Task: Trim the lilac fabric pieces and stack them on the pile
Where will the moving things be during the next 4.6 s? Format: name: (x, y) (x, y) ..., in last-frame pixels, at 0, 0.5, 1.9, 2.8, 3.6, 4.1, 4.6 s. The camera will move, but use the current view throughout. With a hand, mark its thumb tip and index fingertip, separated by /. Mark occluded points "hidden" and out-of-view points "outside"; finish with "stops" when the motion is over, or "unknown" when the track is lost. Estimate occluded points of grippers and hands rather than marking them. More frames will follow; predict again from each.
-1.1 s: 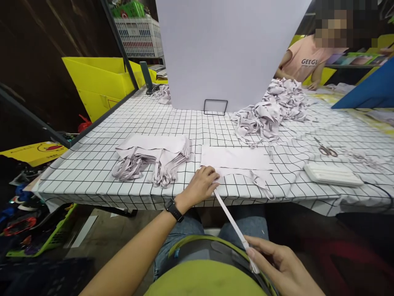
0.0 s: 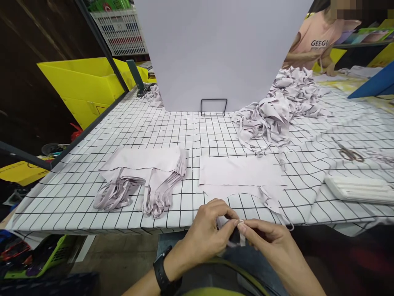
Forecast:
lilac strappy fabric top: (241, 178) (241, 175) (240, 171) (241, 179) (248, 177) (157, 229) (142, 176)
small orange-handled tool: hidden (237, 205) (232, 187) hidden hidden hidden hidden
left hand: (236, 220)/(240, 228) (221, 183)/(224, 186) (224, 180)/(225, 187) (203, 164)/(206, 158) (203, 159)/(206, 159) (63, 215)/(57, 208) (106, 152)/(105, 150)
right hand: (238, 224)/(234, 229) (231, 188)/(232, 200) (227, 173)/(231, 187) (266, 160)/(271, 165) (285, 158)/(283, 161) unknown

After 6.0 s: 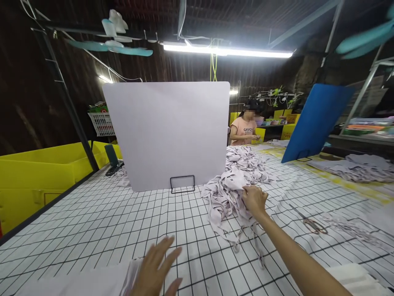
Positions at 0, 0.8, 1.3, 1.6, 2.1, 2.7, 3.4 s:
lilac strappy fabric top: (237, 183) outside outside outside outside outside outside
right hand: (239, 189)/(241, 186) outside (253, 245)/(263, 259) (262, 256)/(265, 264) (265, 285)/(274, 291) (267, 246)/(275, 254) unknown

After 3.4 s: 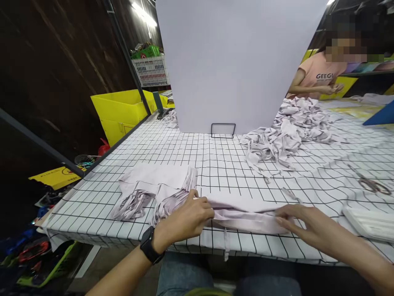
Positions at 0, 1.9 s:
lilac strappy fabric top: (243, 214) (249, 199)

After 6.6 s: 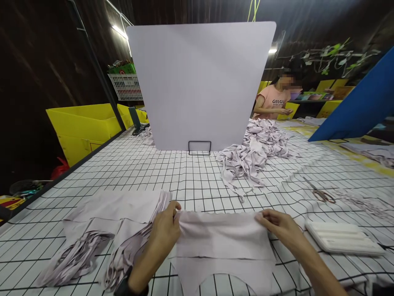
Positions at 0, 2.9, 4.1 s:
lilac strappy fabric top: (223, 247) (219, 224) (216, 220)
left hand: (177, 214)/(182, 213) (252, 234)/(258, 224) (235, 234)/(237, 234)

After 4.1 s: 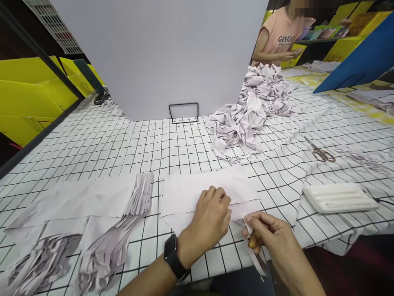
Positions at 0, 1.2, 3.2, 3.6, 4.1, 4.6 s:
lilac strappy fabric top: (206, 197) (205, 195) (207, 223) (201, 233) (207, 209) (211, 197)
small orange-handled tool: (252, 241) (241, 217) outside outside (211, 277) (207, 235)
left hand: (227, 208)/(230, 208) (226, 201)/(229, 212) (188, 249)/(189, 239) outside (194, 263)/(196, 276) (191, 205)/(196, 209)
right hand: (241, 213)/(244, 229) (230, 196)/(236, 211) outside outside (199, 279)/(196, 279) (195, 214)/(203, 230)

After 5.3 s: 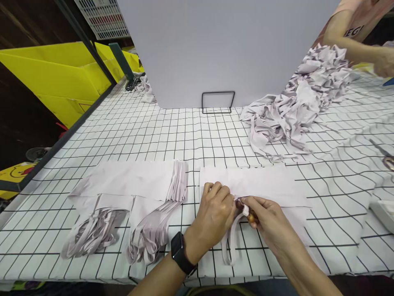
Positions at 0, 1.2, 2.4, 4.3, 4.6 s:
lilac strappy fabric top: (252, 194) (252, 194) (257, 198) hidden (105, 243)
left hand: (232, 200)/(233, 210) (230, 199)/(231, 209) (204, 189)/(213, 180) unknown
right hand: (237, 196)/(243, 208) (235, 195)/(240, 208) (289, 175)/(293, 182) unknown

